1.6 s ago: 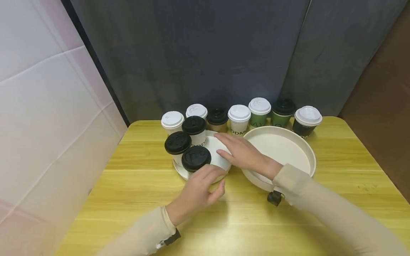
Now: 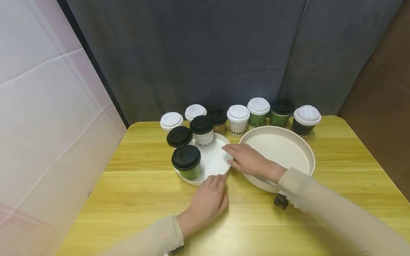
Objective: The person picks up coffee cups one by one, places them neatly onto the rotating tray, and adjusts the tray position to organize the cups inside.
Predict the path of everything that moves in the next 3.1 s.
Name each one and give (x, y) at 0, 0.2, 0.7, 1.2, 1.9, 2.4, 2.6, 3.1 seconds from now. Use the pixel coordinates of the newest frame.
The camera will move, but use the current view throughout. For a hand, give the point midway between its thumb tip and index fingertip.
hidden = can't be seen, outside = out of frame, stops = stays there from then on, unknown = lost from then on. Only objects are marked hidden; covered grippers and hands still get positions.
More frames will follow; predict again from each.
white cup with black lid: (180, 141) (182, 139) (183, 138) (185, 137) (187, 137) stops
white cup with black lid: (202, 132) (205, 132) (206, 132) (208, 132) stops
left hand: (217, 183) (214, 185) (211, 187) (209, 187) (205, 187) (209, 177) (210, 165) (214, 114)
right hand: (216, 153) (216, 154) (215, 156) (216, 157) (216, 157) (218, 148) (218, 143) (219, 130)

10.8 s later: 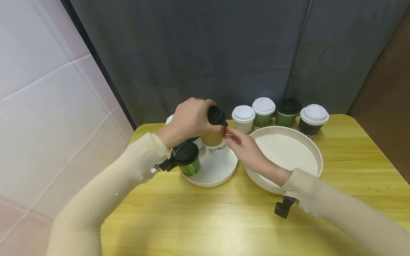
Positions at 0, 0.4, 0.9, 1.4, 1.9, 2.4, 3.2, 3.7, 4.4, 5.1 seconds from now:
green cup with black lid: (188, 159) (188, 159) (188, 159) (188, 159) (188, 159) (188, 159) (188, 159) (183, 160) (181, 153) (182, 149)
white cup with black lid: (197, 144) (197, 144) (197, 144) (197, 144) (197, 144) (197, 144) (197, 144) (190, 138) (196, 136) (199, 135)
white cup with black lid: (218, 147) (218, 147) (218, 147) (218, 147) (218, 147) (218, 147) (218, 147) (215, 137) (220, 139) (223, 140)
brown cup with black lid: (213, 127) (214, 140) (214, 154) (214, 161) (213, 163) (211, 165) (207, 165) (210, 167) (202, 168) (197, 167)
left hand: (209, 119) (207, 135) (209, 149) (209, 159) (209, 162) (207, 162) (232, 174) (231, 182) (225, 191) (218, 197)
right hand: (216, 133) (216, 147) (215, 159) (216, 164) (214, 164) (212, 167) (226, 142) (225, 151) (221, 163) (217, 169)

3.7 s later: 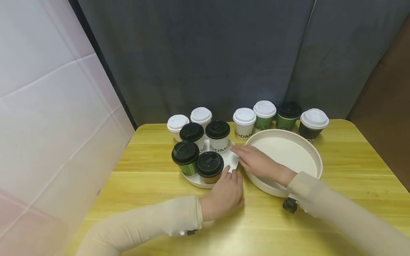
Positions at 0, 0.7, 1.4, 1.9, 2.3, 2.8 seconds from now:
green cup with black lid: (186, 159) (183, 153) (184, 149) stops
white cup with black lid: (193, 137) (199, 136) (202, 135) stops
brown cup with black lid: (210, 168) (203, 168) (198, 168) stops
left hand: (232, 183) (225, 192) (218, 198) (204, 140) (182, 111) (176, 113)
right hand: (226, 152) (222, 164) (217, 170) (208, 158) (202, 149) (195, 133)

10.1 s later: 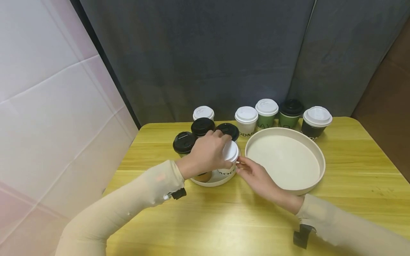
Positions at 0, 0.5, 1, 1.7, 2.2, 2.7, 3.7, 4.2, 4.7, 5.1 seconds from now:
left hand: (221, 151) (221, 152) (220, 152) (220, 154) (219, 154) (220, 151) (241, 171) (255, 167) (276, 153) (284, 139)
right hand: (227, 162) (227, 162) (226, 163) (225, 164) (226, 164) (226, 162) (243, 160) (264, 148) (283, 133) (291, 123)

